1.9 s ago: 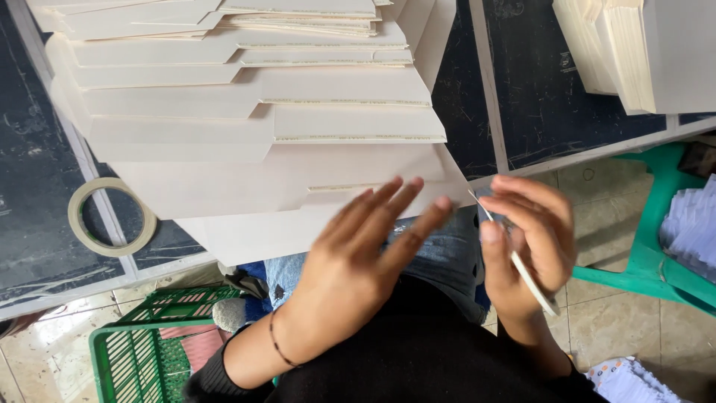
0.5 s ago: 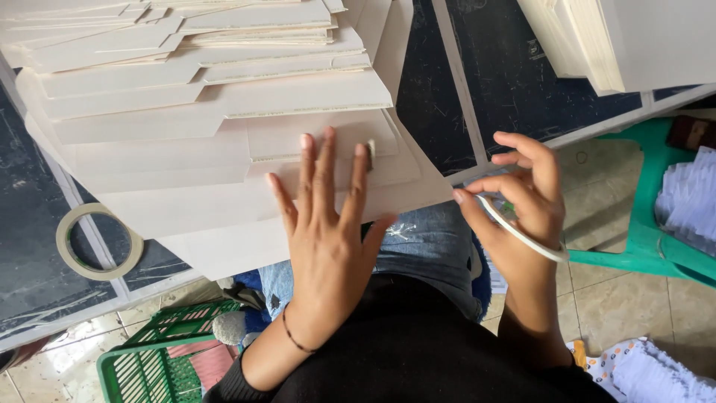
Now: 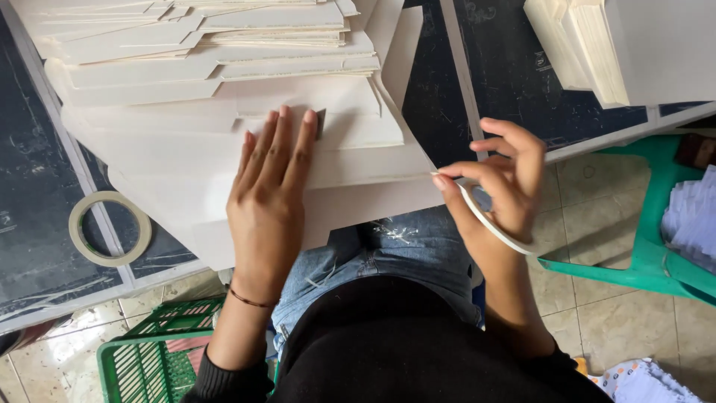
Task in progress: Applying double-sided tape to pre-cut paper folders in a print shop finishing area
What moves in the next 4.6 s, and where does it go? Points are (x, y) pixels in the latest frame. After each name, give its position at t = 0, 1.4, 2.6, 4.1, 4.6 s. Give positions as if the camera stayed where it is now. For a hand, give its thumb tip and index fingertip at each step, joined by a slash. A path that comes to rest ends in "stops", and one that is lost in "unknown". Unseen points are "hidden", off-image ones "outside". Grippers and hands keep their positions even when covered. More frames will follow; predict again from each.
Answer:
thin double-sided tape roll: (498, 224) (415, 262) (501, 226) (448, 258) (521, 234)
left hand: (278, 164)/(314, 120) (331, 218)/(302, 155) (271, 172)/(312, 136) (326, 218)/(299, 163) (394, 209)/(383, 156)
right hand: (440, 172)/(445, 176) (346, 224)/(346, 213) (443, 173)/(446, 178) (383, 216)/(390, 207) (461, 190)/(473, 198)

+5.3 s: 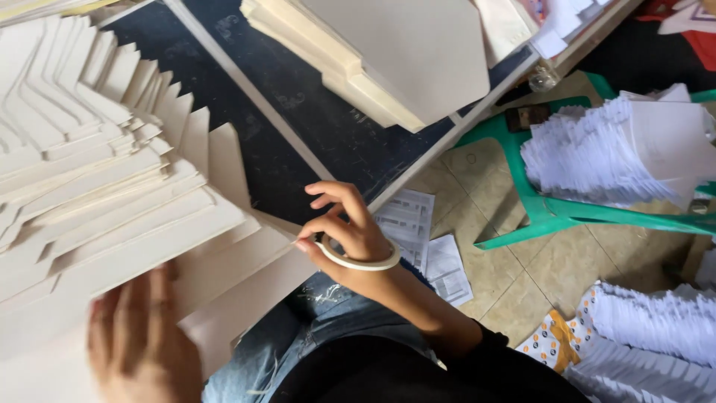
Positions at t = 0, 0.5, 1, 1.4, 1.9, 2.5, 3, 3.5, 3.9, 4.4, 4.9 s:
thin double-sided tape roll: (360, 251) (354, 277) (316, 320) (315, 329) (388, 262) (361, 258) (360, 266) (360, 274) (342, 308) (305, 328) (372, 280)
left hand: (150, 312)/(169, 263) (278, 276)/(283, 236) (196, 334)/(171, 306) (223, 331)/(171, 296) (256, 305)/(223, 274) (130, 325)/(139, 286) (256, 299)/(278, 242) (283, 279)/(288, 239) (203, 315)/(207, 269) (225, 330)/(174, 292) (226, 330)/(181, 293)
right hand: (298, 242)/(304, 240) (297, 257)/(300, 257) (249, 329)/(250, 326) (248, 327)/(247, 319) (327, 250)/(338, 252) (295, 248)/(308, 245) (304, 244)/(303, 246) (308, 246)/(303, 250) (279, 305)/(279, 299) (233, 335)/(239, 325) (303, 279)/(320, 274)

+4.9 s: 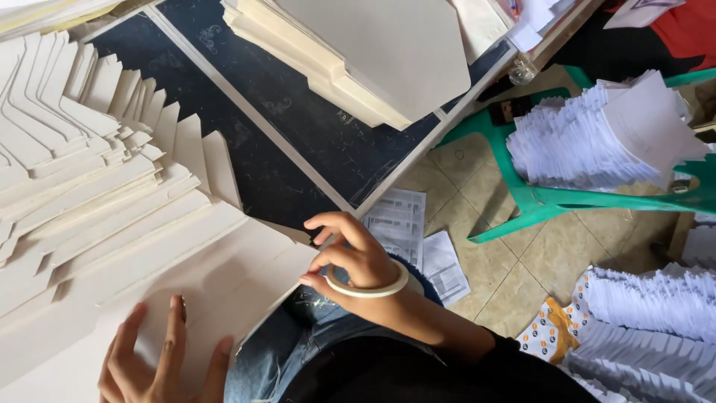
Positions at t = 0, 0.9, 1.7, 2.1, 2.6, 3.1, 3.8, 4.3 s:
thin double-sided tape roll: (367, 276) (375, 273) (396, 254) (390, 260) (372, 252) (373, 287) (349, 310) (318, 324)
left hand: (224, 337)/(177, 303) (227, 342)/(177, 308) (272, 303)/(227, 268) (188, 349)/(208, 290) (219, 323)/(229, 272) (266, 297)/(268, 255) (219, 335)/(179, 291) (230, 344)/(169, 307)
right hand: (299, 280)/(315, 273) (312, 281)/(325, 274) (329, 256)/(346, 252) (320, 257)/(344, 253) (309, 248)/(317, 247) (319, 268)/(315, 265) (287, 317)/(291, 312) (242, 340)/(255, 330)

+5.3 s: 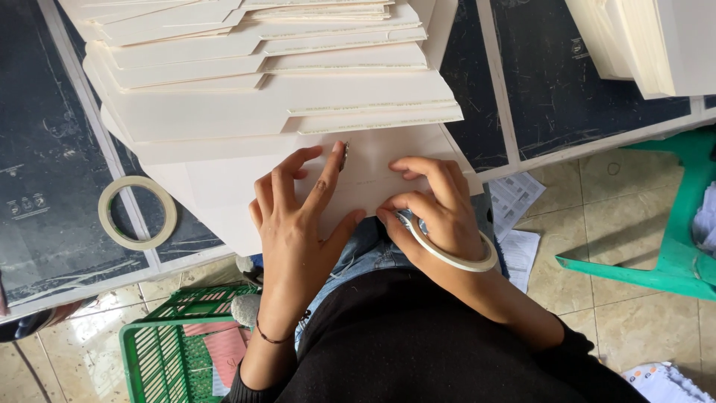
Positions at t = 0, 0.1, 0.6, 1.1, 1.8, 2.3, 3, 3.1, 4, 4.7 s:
thin double-sided tape roll: (453, 242) (462, 240) (561, 229) (560, 225) (533, 234) (444, 249) (583, 246) (566, 258) (489, 241) (563, 230)
left hand: (362, 211)/(341, 146) (362, 212)/(341, 146) (393, 205)/(377, 138) (328, 175)/(363, 135) (440, 188)/(467, 156) (347, 207)/(343, 161) (344, 213)/(347, 164) (342, 210)/(346, 163) (343, 211)/(343, 162) (354, 213)/(348, 158)
right hand: (380, 210)/(392, 210) (393, 208)/(401, 200) (487, 182)/(502, 186) (483, 179)/(501, 182) (482, 178)/(481, 179) (371, 221)/(375, 219) (513, 192)/(520, 193) (488, 210)/(491, 209) (413, 213)/(421, 216) (484, 184)/(502, 185)

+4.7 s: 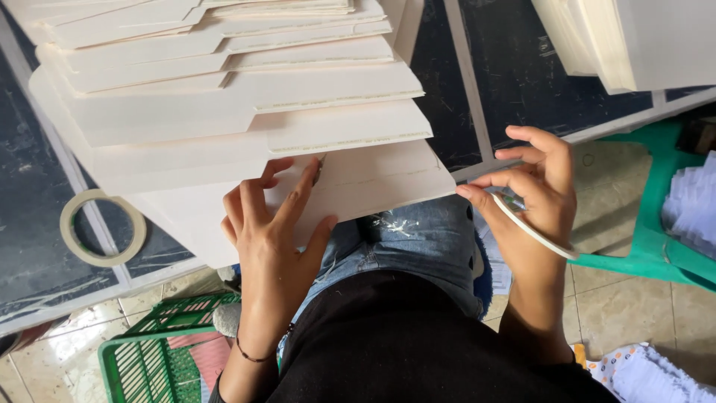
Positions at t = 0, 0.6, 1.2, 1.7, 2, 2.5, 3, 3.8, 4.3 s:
thin double-sided tape roll: (535, 227) (555, 229) (510, 218) (518, 248) (525, 211) (525, 114) outside outside outside
stack of taped paper folders: (229, 45) (229, 45) (229, 45) (229, 45) (229, 45) outside outside outside outside
left hand: (330, 218)/(319, 163) (282, 207)/(333, 157) (356, 200)/(386, 162) (367, 198)/(408, 165) (195, 179)/(222, 135) outside outside outside outside
right hand: (458, 184)/(475, 184) (480, 178)/(502, 180) (449, 176)/(448, 178) (474, 196)/(475, 196) (483, 160)/(484, 158) (459, 74)/(494, 26) outside outside outside

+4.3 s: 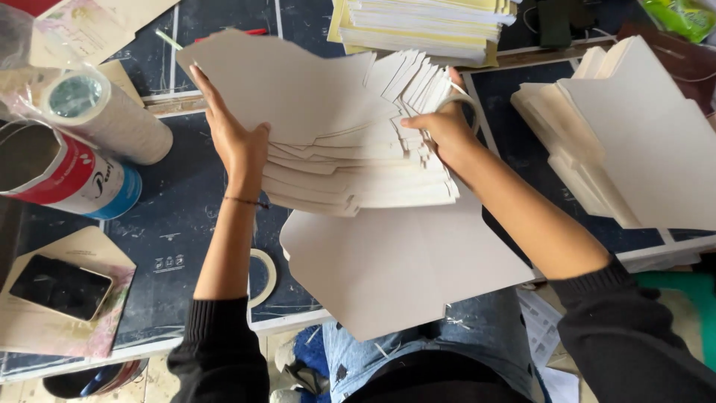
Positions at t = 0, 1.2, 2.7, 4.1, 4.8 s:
thin double-sided tape roll: (456, 116) (626, 197) (620, 262) (612, 253) (575, 233)
stack of taped paper folders: (330, 129) (431, 196) (475, 252) (426, 241) (429, 210)
left hand: (261, 128)/(189, 70) (290, 237)/(181, 176) (374, 286)/(228, 196) (358, 287)/(250, 197) (291, 228)/(272, 195)
right hand: (404, 125)/(445, 68) (538, 210)/(659, 152) (649, 195)/(623, 165) (493, 286)/(543, 219) (559, 251)/(600, 151)

